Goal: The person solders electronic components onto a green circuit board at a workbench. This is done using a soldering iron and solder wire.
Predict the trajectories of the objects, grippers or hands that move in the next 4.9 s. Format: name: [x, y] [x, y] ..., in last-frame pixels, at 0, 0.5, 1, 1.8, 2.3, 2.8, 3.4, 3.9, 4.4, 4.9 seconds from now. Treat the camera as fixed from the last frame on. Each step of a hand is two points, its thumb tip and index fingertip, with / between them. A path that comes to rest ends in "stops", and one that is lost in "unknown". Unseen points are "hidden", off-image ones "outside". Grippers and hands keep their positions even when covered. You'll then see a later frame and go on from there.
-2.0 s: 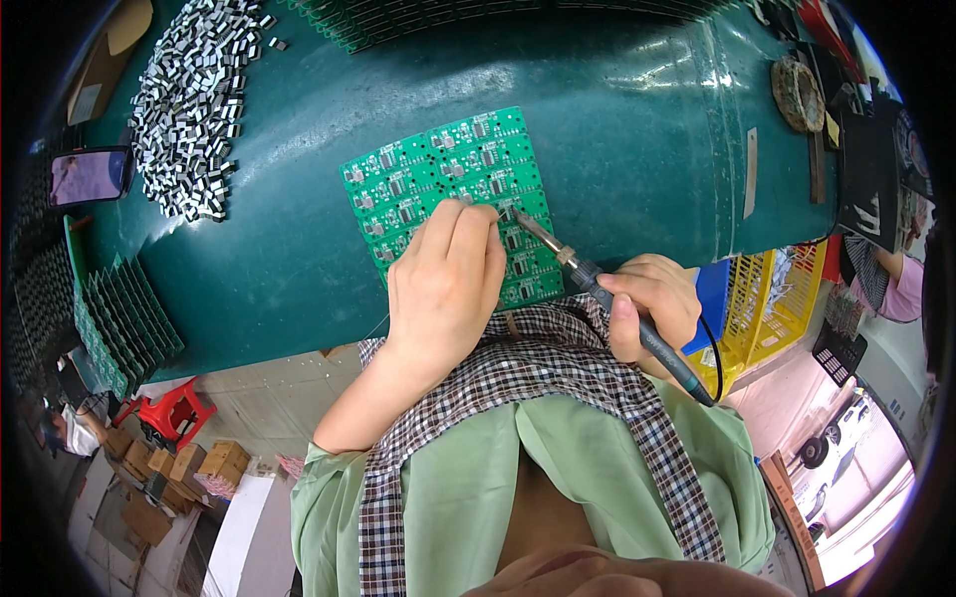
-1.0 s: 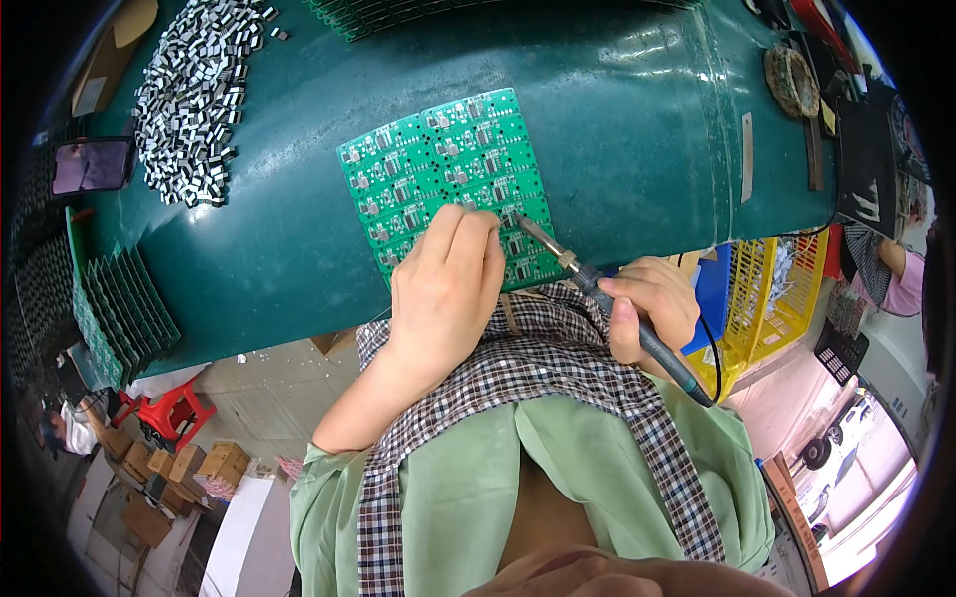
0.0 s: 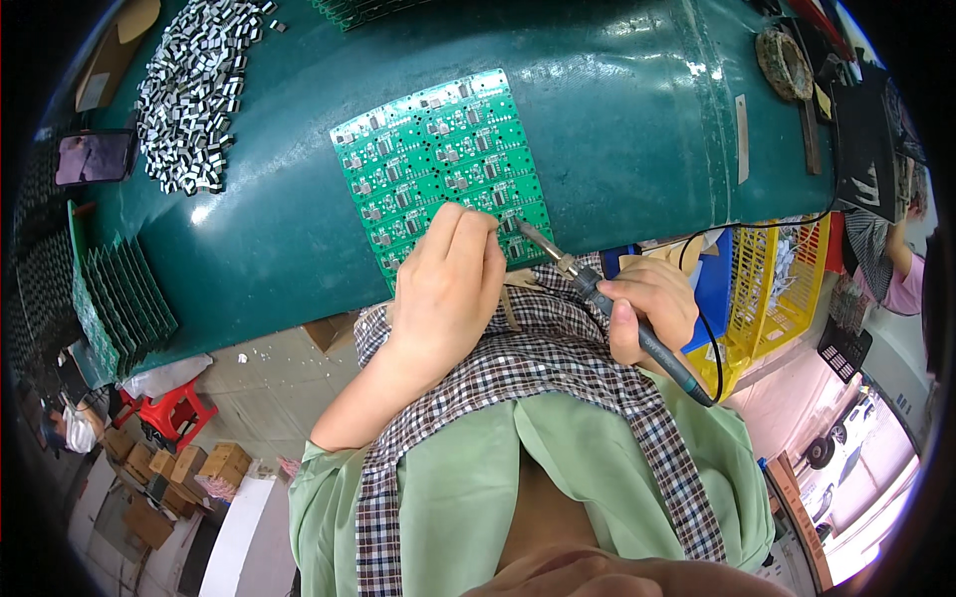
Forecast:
soldering iron: [603, 297] [599, 308] [611, 323] [608, 321] [602, 331] [634, 330] [614, 337] [607, 257] [506, 188] [494, 188]
thin solder wire: hidden hidden hidden hidden [516, 246] [365, 264] [181, 357] [227, 316] [283, 274] [287, 271]
left hand: [486, 238]/[488, 228] [491, 242]/[492, 236] [483, 255]/[487, 249] [493, 261]/[487, 263] [502, 261]/[499, 255] [359, 275]/[356, 269] [175, 372]/[162, 361] unknown
right hand: [611, 296]/[609, 283] [605, 303]/[603, 289] [618, 320]/[618, 306] [615, 316]/[614, 305] [608, 325]/[607, 313] [640, 326]/[639, 315] [618, 337]/[618, 327] [590, 277]/[612, 244] [505, 190]/[513, 164] [489, 191]/[493, 167]

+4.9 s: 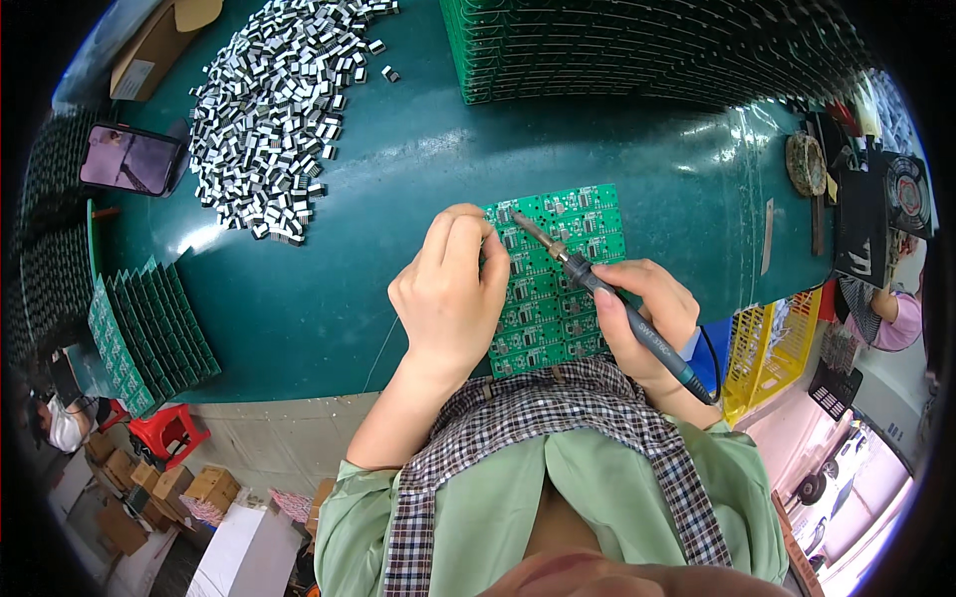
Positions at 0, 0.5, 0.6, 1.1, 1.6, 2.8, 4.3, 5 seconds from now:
soldering iron: [600, 288] [597, 307] [605, 309] [597, 318] [614, 334] [612, 351] [602, 382] [614, 389]
thin solder wire: [385, 337] [389, 344] [389, 351] [399, 360] [402, 375] [511, 282] [519, 310] [519, 319]
left hand: [484, 238]/[482, 235] [487, 244]/[488, 238] [489, 246]/[489, 237] [492, 253]/[492, 241] [492, 270]/[492, 263] [498, 290]/[498, 284] [509, 318]/[510, 313] [505, 328]/[507, 325]
right hand: [595, 290]/[602, 271] [590, 309]/[602, 289] [599, 313]/[611, 293] [591, 320]/[600, 301] [610, 336]/[621, 319] [610, 354]/[619, 338] [600, 379]/[606, 367] [615, 392]/[620, 380]

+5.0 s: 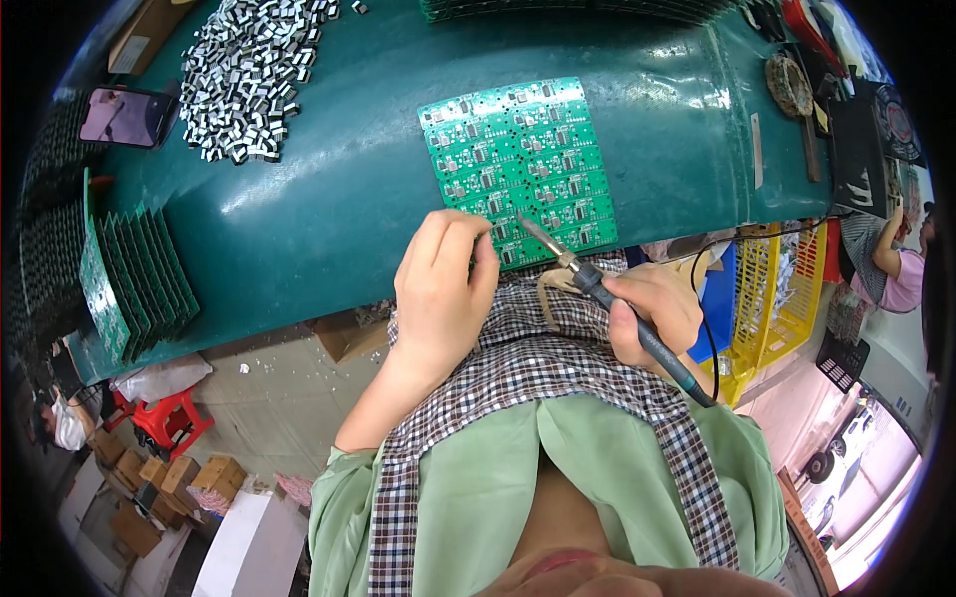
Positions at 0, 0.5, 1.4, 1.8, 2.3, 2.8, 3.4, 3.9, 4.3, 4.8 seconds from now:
soldering iron: [605, 294] [592, 288] [593, 305] [599, 317] [601, 323] [597, 331] [658, 197] [651, 181] [640, 173] [803, 171]
thin solder wire: [494, 224] [496, 221] [502, 232] [503, 238] [503, 253] hidden hidden hidden hidden hidden
green circuit board panel: [520, 173] [520, 173] [520, 173] [520, 173] [520, 173] [520, 173] [524, 162] [341, 248] [91, 337] [109, 290]
left hand: [481, 237]/[481, 229] [483, 235]/[484, 227] [490, 246]/[491, 236] [486, 254]/[489, 248] [493, 267]/[493, 259] [501, 265]/[504, 259] [455, 248]/[444, 227] [265, 313]/[269, 287] [109, 377]/[107, 360] [121, 340]/[121, 329]
right hand: [607, 299]/[610, 282] [590, 285]/[594, 269] [594, 303]/[593, 288] [602, 313]/[601, 299] [602, 318]/[602, 306] [597, 326]/[595, 315] [625, 199]/[643, 165] [635, 183]/[641, 146] [621, 174]/[612, 159] [769, 160]/[770, 149]

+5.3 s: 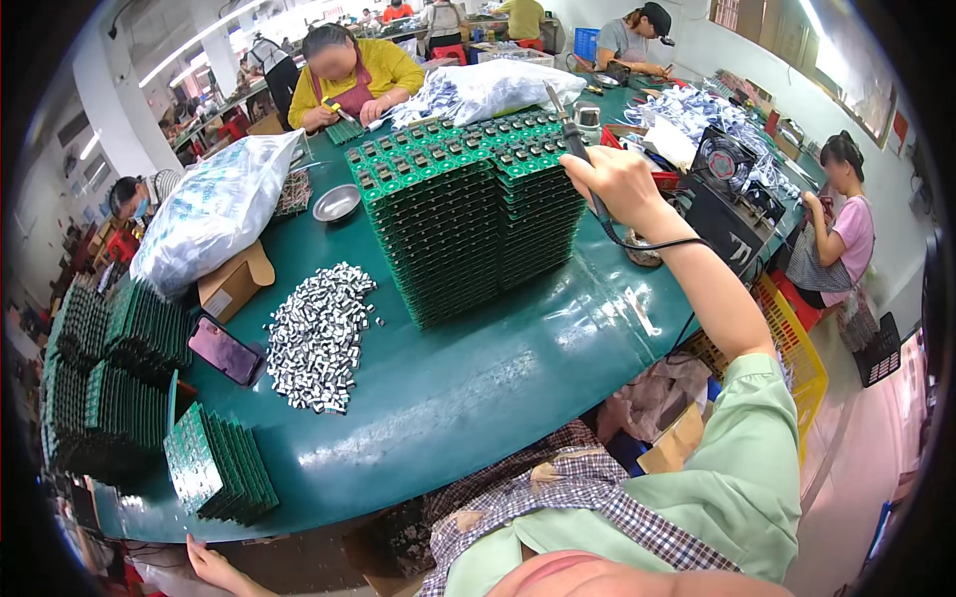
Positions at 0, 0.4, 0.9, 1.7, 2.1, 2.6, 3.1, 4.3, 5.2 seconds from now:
soldering iron: [578, 154] [574, 132] [636, 327] [565, 365] [563, 368] [564, 374] [564, 376] [547, 388] [556, 397]
green circuit board panel: [535, 154] [524, 127] [558, 386] [510, 420] [483, 419] [481, 410] stops
left hand: [185, 543]/[176, 532] [214, 581]/[202, 564] [454, 467]/[432, 432] [455, 471]/[457, 440] [441, 435]/[425, 428] [313, 458]/[321, 451] [471, 382]/[470, 377] [487, 386]/[486, 380] [489, 398]/[487, 389]
right hand: [579, 175]/[569, 159] [583, 147]/[572, 137] [619, 350]/[613, 341] [555, 396]/[548, 386] [540, 401]/[542, 376] [550, 402]/[543, 379] [568, 387]/[567, 364] [547, 393]/[543, 378] [556, 400]/[551, 388]

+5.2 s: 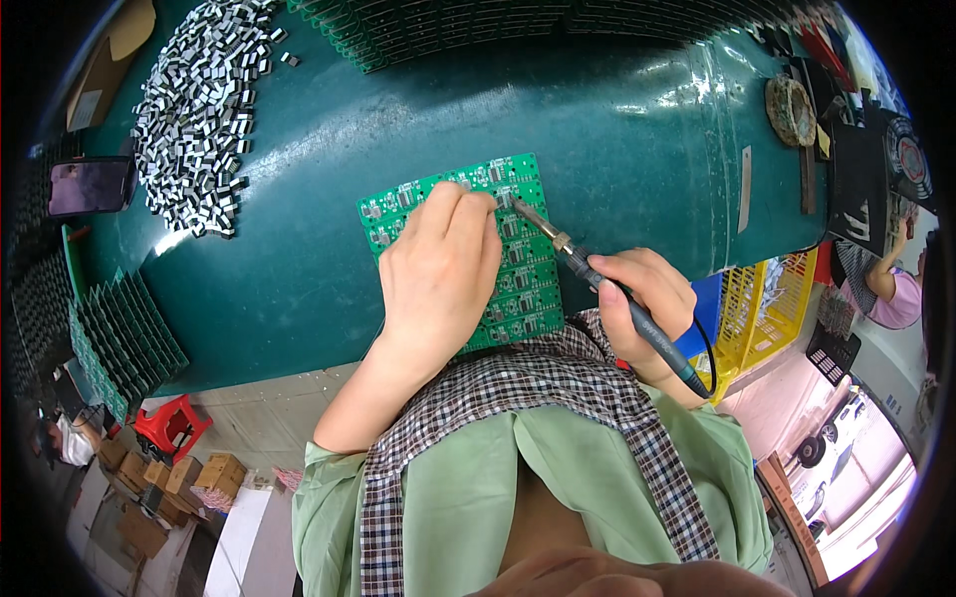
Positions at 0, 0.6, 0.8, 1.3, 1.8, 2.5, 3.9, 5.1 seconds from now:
soldering iron: [597, 281] [607, 305] [598, 302] [597, 318] [603, 326] [606, 341] [606, 366] [604, 382]
thin solder wire: [378, 328] [503, 230] [504, 227] [506, 239] [507, 251] hidden [513, 295] [518, 311]
left hand: [484, 222]/[486, 209] [486, 243]/[490, 229] [487, 244]/[491, 230] [500, 245]/[503, 235] [491, 264]/[496, 254] [493, 274]/[498, 266] [499, 303]/[502, 300] [507, 321]/[507, 316]
right hand: [595, 284]/[597, 261] [608, 306]/[609, 287] [599, 305]/[602, 286] [596, 316]/[598, 296] [603, 322]/[603, 307] [607, 339]/[608, 323] [608, 360]/[605, 348] [605, 374]/[605, 364]

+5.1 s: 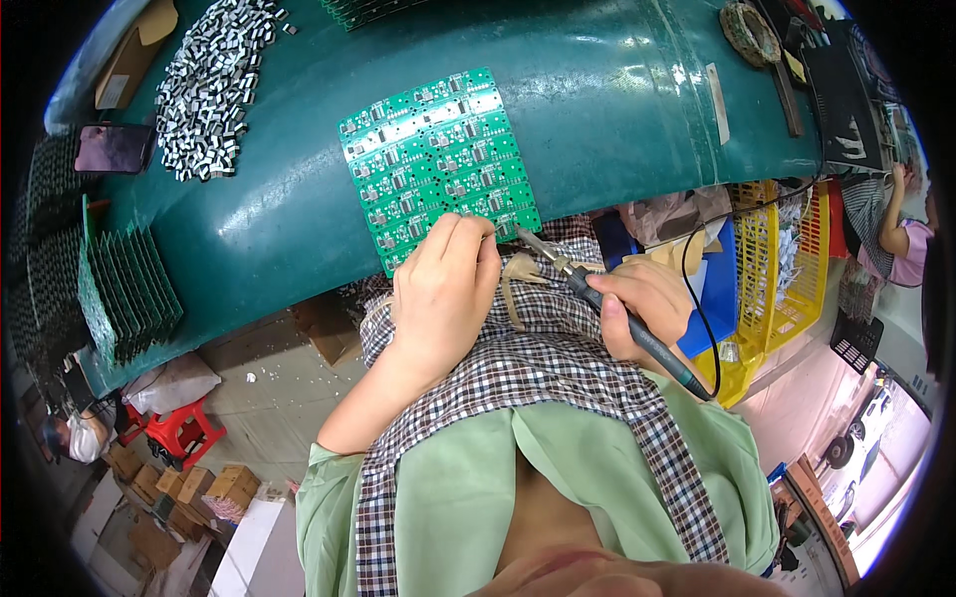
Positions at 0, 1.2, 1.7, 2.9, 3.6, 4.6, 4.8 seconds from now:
soldering iron: [600, 301] [609, 304] [629, 264] [485, 166] [502, 190] [509, 220] [504, 222]
thin solder wire: [497, 231] [301, 246] [175, 238] [297, 252] [302, 262] [311, 277] [318, 280]
left hand: [488, 245]/[486, 235] [292, 258]/[290, 250] [171, 257]/[167, 250] [383, 150]/[374, 142] [388, 166]/[379, 157] [396, 184]/[390, 171] [397, 187]/[393, 173]
right hand: [600, 293]/[597, 278] [611, 303]/[614, 291] [617, 271]/[633, 247] [488, 172]/[485, 147] [508, 196]/[503, 171] [514, 224]/[507, 200] [510, 227]/[502, 201]

